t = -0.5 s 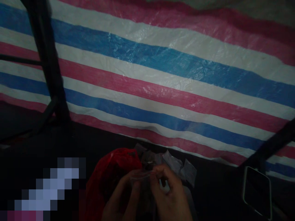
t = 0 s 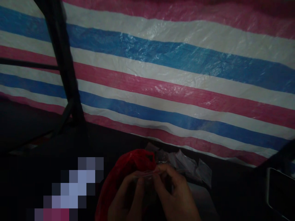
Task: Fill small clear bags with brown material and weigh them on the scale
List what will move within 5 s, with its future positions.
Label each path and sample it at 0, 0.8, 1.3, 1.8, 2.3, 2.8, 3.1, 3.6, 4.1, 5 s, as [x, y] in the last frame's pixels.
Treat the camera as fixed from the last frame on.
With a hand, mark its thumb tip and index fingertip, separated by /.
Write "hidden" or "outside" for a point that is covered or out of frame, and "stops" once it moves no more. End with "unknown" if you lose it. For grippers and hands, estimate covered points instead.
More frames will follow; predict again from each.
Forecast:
small clear zip bag of brown material: [147, 183] [150, 192] [155, 181] [146, 153] stops
small clear zip bag: hidden hidden hidden hidden [193, 171] [189, 170] [151, 203] [138, 217] [96, 209] [100, 198]
small clear plastic scoop: hidden hidden hidden [134, 193] [134, 193] hidden hidden hidden hidden [140, 187]
right hand: [151, 174]/[149, 177] [147, 183]/[146, 188] [166, 167]/[165, 172] [145, 142]/[147, 140] [174, 157]/[175, 151] [192, 154]/[192, 155] [148, 208]/[144, 220] [143, 214]/outside [141, 192]/[133, 183] [143, 198]/[130, 187]

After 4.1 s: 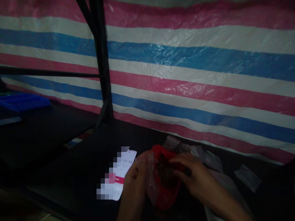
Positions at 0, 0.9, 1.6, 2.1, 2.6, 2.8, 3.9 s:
small clear zip bag: [149, 175] [146, 171] [147, 170] [150, 169] [158, 172] [158, 174] [144, 173]
small clear plastic scoop: hidden [170, 170] [167, 166] [166, 164] [163, 166] [163, 168] hidden
left hand: [149, 156]/[153, 158] [155, 169]/[147, 162] [156, 170]/[148, 162] [159, 166]/[149, 154] [162, 169]/[159, 157] [164, 172]/[159, 157] [161, 172]/[144, 165]
right hand: [175, 170]/[168, 163] [175, 177]/[162, 168] [166, 180]/[153, 171] [171, 170]/[164, 159] [170, 173]/[154, 163] [169, 174]/[152, 165] [171, 182]/[154, 175]

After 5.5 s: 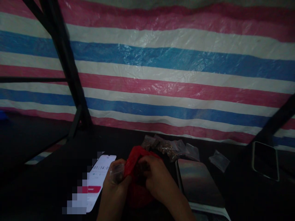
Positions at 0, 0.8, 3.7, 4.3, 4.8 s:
small clear zip bag: [117, 173] [138, 170] hidden [126, 179] [150, 171]
red plastic bag of brown material: [138, 174] [145, 178] hidden [147, 171] [147, 171]
small clear plastic scoop: hidden [145, 162] hidden [157, 162] [156, 161]
left hand: [131, 173]/[127, 164] [139, 167]/[136, 160] unknown
right hand: [148, 177]/[135, 166] [151, 171]/[139, 159] [155, 178]/[144, 164] [157, 170]/[148, 156] [165, 169]/[148, 157]

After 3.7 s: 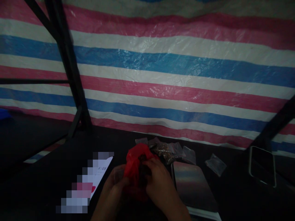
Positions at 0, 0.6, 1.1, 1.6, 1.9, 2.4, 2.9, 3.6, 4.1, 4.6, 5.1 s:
small clear zip bag: hidden [120, 180] [145, 172] [142, 170] [122, 174] [121, 172] [120, 169] [129, 173] [120, 172] [140, 169] [145, 172]
small clear plastic scoop: hidden [152, 164] [151, 163] [150, 161] [149, 167] [143, 166] [144, 164] [135, 164] hidden hidden hidden
right hand: [150, 180]/[140, 165] [152, 172]/[144, 158] [159, 171]/[142, 159] [162, 163]/[143, 154] [160, 170]/[144, 161] [151, 172]/[141, 163] [149, 170]/[140, 161] [142, 165]/[127, 160] [140, 169]/[135, 159] [145, 165]/[142, 167] [151, 158]/[144, 160]

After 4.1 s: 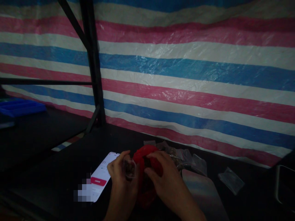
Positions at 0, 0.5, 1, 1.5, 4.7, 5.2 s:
small clear zip bag: [130, 171] [149, 171] [153, 175] [160, 180] [206, 199] [206, 199]
left hand: [135, 164]/[128, 152] [155, 175]/[149, 157] [147, 193]/[138, 175] [160, 208]/[161, 181] unknown
right hand: [148, 171]/[144, 160] [154, 168]/[152, 169] [159, 161]/[153, 162] [161, 169]/[151, 165] [212, 176]/[203, 175] [213, 179]/[208, 181]

